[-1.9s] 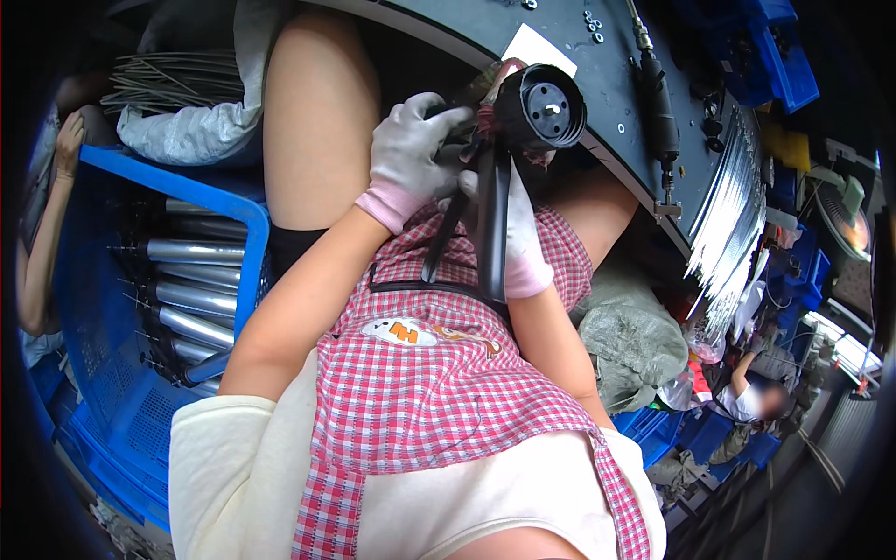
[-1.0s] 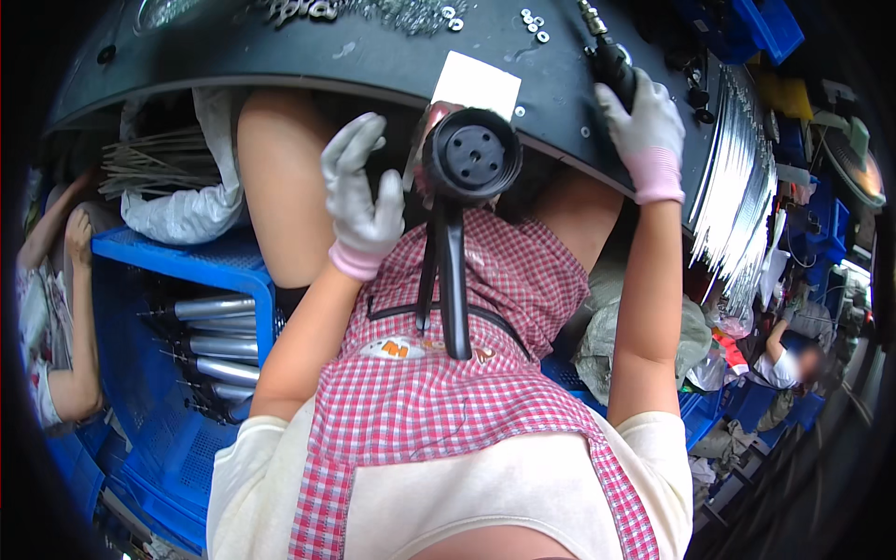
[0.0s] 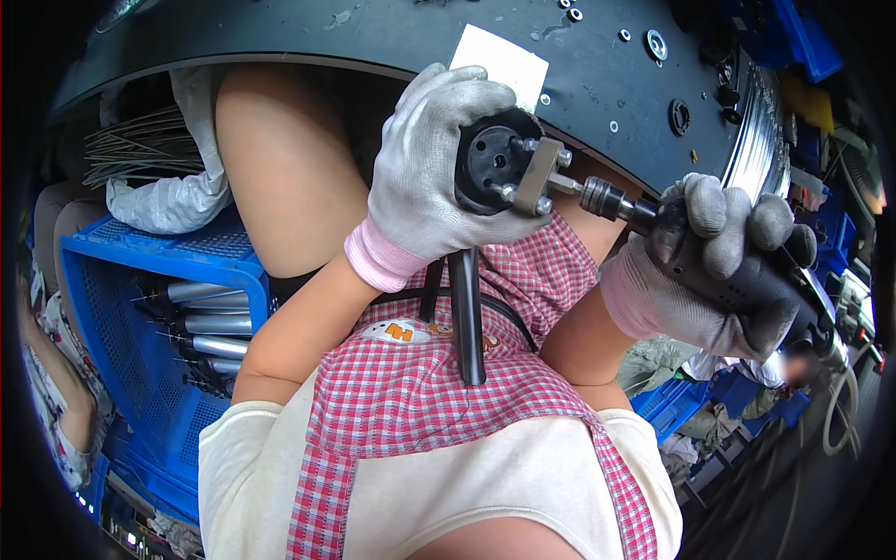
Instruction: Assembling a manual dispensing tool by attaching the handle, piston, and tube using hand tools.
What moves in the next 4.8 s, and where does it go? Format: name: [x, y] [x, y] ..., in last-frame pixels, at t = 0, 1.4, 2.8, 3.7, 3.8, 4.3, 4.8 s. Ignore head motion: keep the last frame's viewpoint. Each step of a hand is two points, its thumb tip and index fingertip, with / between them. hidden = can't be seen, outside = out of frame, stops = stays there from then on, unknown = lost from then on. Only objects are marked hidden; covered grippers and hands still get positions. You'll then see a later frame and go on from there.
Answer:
black dispenser gun handle: [496, 168] [500, 140] [488, 125] [454, 111] [454, 111] [467, 123] [447, 127]
black pneumatic driver: [721, 266] [618, 104] [633, 99] [648, 73] [652, 78] [713, 147] [713, 147]
left hand: [525, 205]/[508, 97] [529, 174]/[499, 84] [525, 170]/[490, 81] [387, 148]/[375, 124] [420, 159]/[419, 137] [427, 149]/[420, 136] [399, 138]/[401, 146]
right hand: [783, 315]/[786, 241] [715, 80]/outside [700, 13]/outside [612, 65]/[653, 60] [623, 64]/[660, 58] [418, 188]/[423, 193] [409, 190]/[414, 197]

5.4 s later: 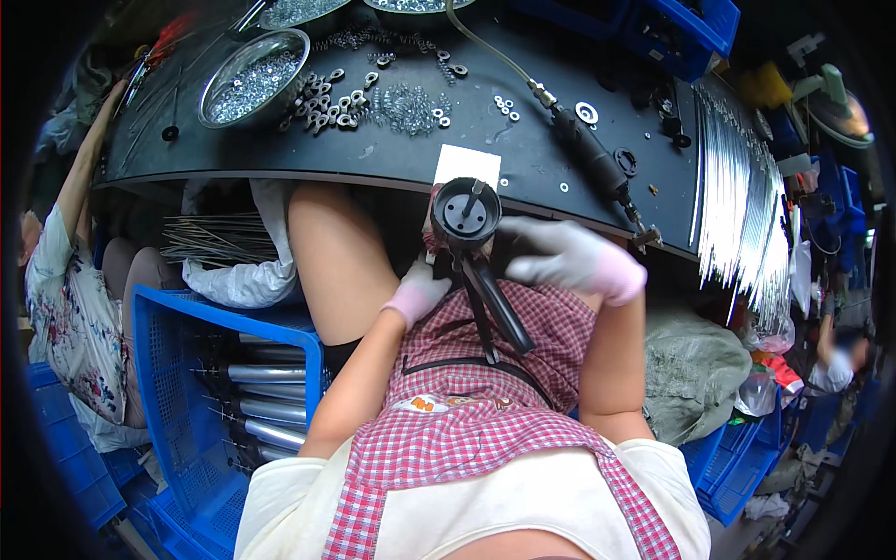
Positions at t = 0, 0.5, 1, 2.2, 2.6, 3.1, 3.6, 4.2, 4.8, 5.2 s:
black dispenser gun handle: [465, 216] [465, 216] [465, 216] [465, 216] [465, 216] [477, 222] [489, 227] stops
steel plunger rod: [472, 199] [489, 195] [491, 199] [488, 187] [488, 188] [484, 204] [488, 209] [467, 207] [517, 219] [483, 202]
small steel nut: hidden [521, 121] [483, 187] [481, 187] [480, 191] [482, 208] [488, 210] hidden hidden hidden
large metal washer: [585, 113] [585, 113] [585, 113] [585, 113] [585, 113] [599, 114] [609, 115] [467, 211] [512, 232] [479, 210]
left hand: [442, 274]/[438, 261] [488, 213]/[488, 208] [493, 210]/[487, 204] [486, 206]/[479, 201] [488, 205]/[478, 205] [511, 232]/[475, 194] [492, 219]/[480, 211] [497, 231]/[464, 160] [515, 221]/[532, 203] [474, 188]/[495, 176]
right hand: [514, 259]/[497, 225] [520, 127]/[530, 121] [501, 202]/[489, 168] [541, 169]/[492, 176] [539, 205]/[484, 171] [550, 48]/[551, 46] [603, 114]/[608, 108] [468, 195]/[477, 182] outside outside

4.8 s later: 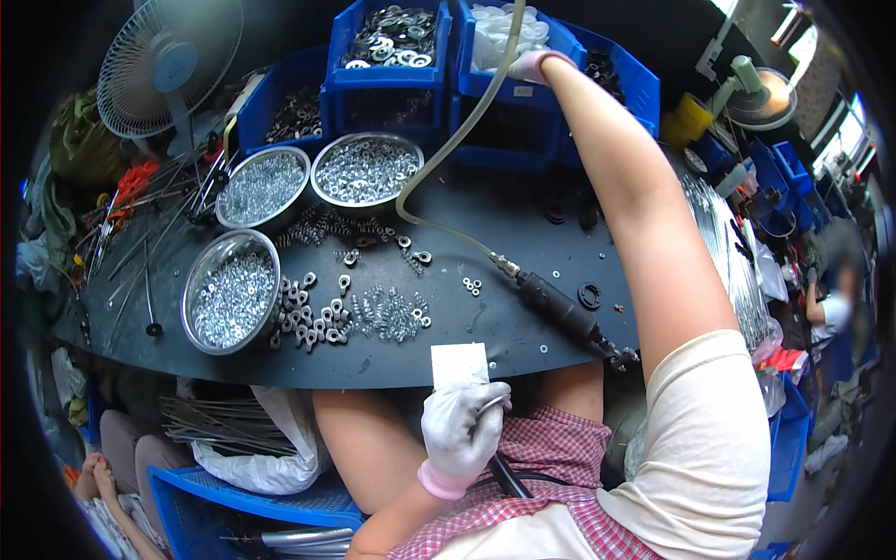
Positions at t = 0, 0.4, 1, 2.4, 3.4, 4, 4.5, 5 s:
black dispenser gun handle: [496, 459] [496, 459] [496, 459] [496, 459] [457, 423] [456, 419] [464, 417] [455, 418]
steel plunger rod: [493, 403] [461, 401] [469, 409] [455, 387] [457, 384] [464, 389] stops
large metal washer: [490, 405] [455, 397] [470, 410] [453, 385] hidden hidden hidden hidden
white plastic piston disc: hidden hidden [476, 65] [481, 365] [455, 393] [464, 391] [475, 391] [467, 394]
bunch of white plastic discs: [515, 49] [465, 60] [466, 77] [422, 249] stops
small steel nut: hidden hidden hidden [404, 341] [404, 341] [400, 313] [472, 342] [468, 391]
left hand: [492, 403]/[500, 388] [449, 391]/[462, 375] [470, 396]/[477, 389] [482, 394]/[459, 367] [486, 401]/[432, 364] [494, 407]/[453, 366] [508, 404]/[465, 364] [506, 401]/[461, 361]
right hand: [497, 59]/[505, 53] [459, 72]/[464, 64] [471, 65]/[488, 45] [484, 354]/[440, 318] [470, 412]/[451, 361] [411, 319]/[406, 301] [469, 355]/[456, 336] [487, 393]/[475, 377]

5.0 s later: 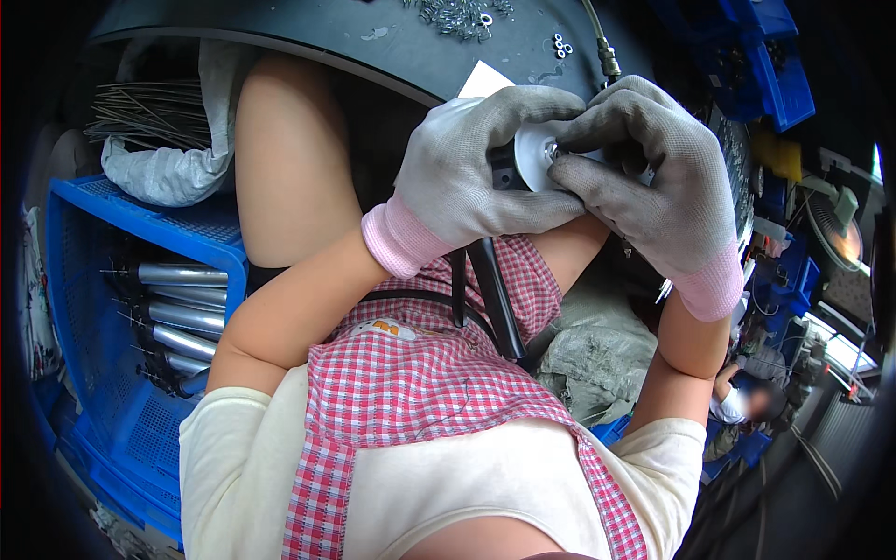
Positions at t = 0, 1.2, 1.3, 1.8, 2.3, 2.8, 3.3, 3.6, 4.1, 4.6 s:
black dispenser gun handle: [504, 171] [503, 173] [501, 173] [506, 171] [496, 173] [490, 175] [492, 217] stops
steel plunger rod: [550, 148] hidden hidden hidden [537, 138] [532, 139] [534, 137] [535, 144] [528, 141] [538, 142]
small steel nut: [553, 150] hidden hidden hidden [535, 138] [530, 137] [532, 137] [533, 144] stops
left hand: [577, 203]/[574, 109] [575, 204]/[571, 109] [575, 206]/[570, 107] [560, 214]/[547, 68] [530, 186]/[522, 97] [525, 183]/[517, 111] [524, 168]/[521, 142] [529, 173]/[520, 146] stops
right hand: [568, 175]/[574, 142] [574, 169]/[564, 145] [577, 172]/[566, 148] [562, 169]/[556, 128] [588, 146]/[570, 98] [606, 136]/[584, 106] [586, 144]/[580, 86] [592, 141]/[577, 95] [555, 159]/[563, 127] [599, 147]/[581, 101]

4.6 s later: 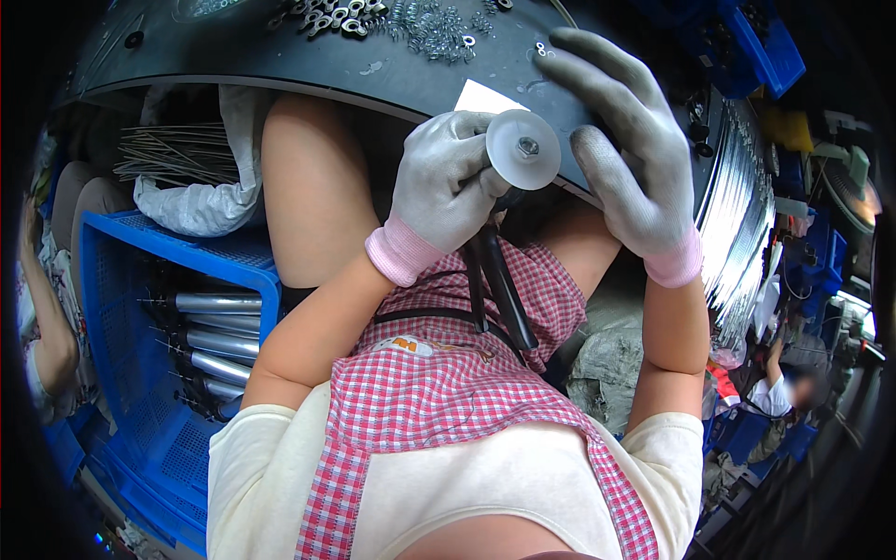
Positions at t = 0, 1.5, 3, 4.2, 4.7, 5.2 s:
black dispenser gun handle: [493, 213] [507, 232] [731, 396] [660, 252] [605, 306] [569, 311]
steel plunger rod: [528, 146] [514, 167] [624, 347] [671, 270] [676, 313] [680, 335]
white plastic piston disc: [524, 150] [511, 171] [749, 385] hidden [741, 362] [754, 384]
small steel nut: [528, 147] [513, 168] hidden hidden hidden hidden
aluminum tube: hidden hidden hidden [498, 488] [576, 504] [737, 432]
left hand: [524, 176]/[514, 158] [514, 191]/[515, 169] [536, 344]/[507, 350] [618, 245]/[566, 259] [574, 308]/[540, 297] [530, 315]/[502, 302]
right hand: [572, 136]/[547, 97] [528, 226]/[534, 148] [683, 374]/[705, 401] [491, 470]/[511, 470] outside/[585, 552] [724, 517]/[731, 499]

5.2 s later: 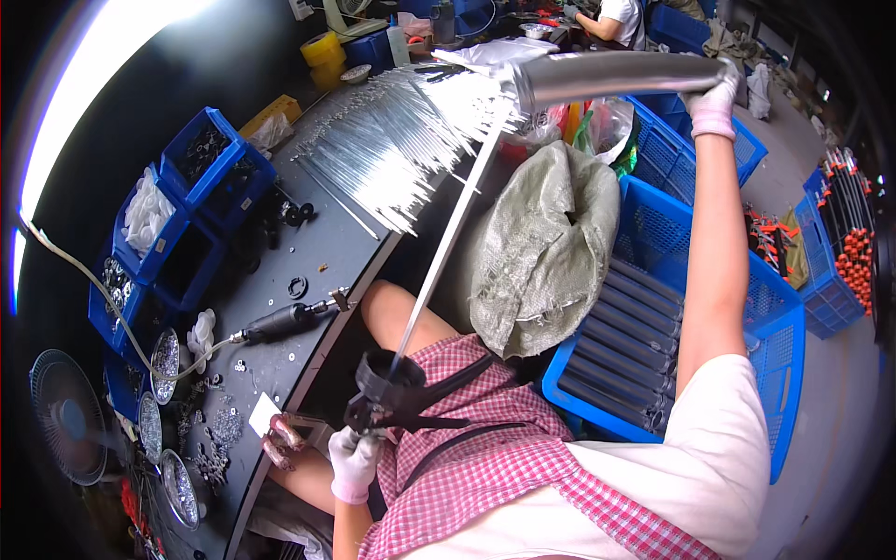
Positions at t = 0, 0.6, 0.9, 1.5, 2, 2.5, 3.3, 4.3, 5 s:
black dispenser gun handle: [386, 389] [413, 317] [421, 321] [315, 380] [308, 420] [303, 444] [272, 462] [255, 467] [265, 457]
steel plunger rod: [448, 238] [368, 365] [376, 348] hidden hidden hidden hidden hidden hidden
aluminum tube: [616, 74] [523, 192] [539, 231] [390, 202] [373, 237] [399, 264] [404, 312] [439, 361] [433, 365]
black end cap: hidden hidden hidden hidden hidden [577, 211] [555, 185] [593, 263] [569, 263]
left hand: [367, 432]/[382, 436] [375, 369]/[381, 375] [374, 353]/[369, 362] [343, 374]/[291, 334] [331, 419]/[284, 386] [329, 443]/[282, 407] [294, 469]/[257, 427] [283, 492]/[270, 440] [286, 481]/[275, 432]
right hand: [727, 58]/[703, 53] [468, 290]/[415, 231] [460, 325]/[410, 264] [567, 237]/[573, 238] [534, 254]/[524, 247] [568, 209]/[575, 199] [532, 212]/[534, 96] [599, 322]/[551, 219] [575, 319]/[554, 263]

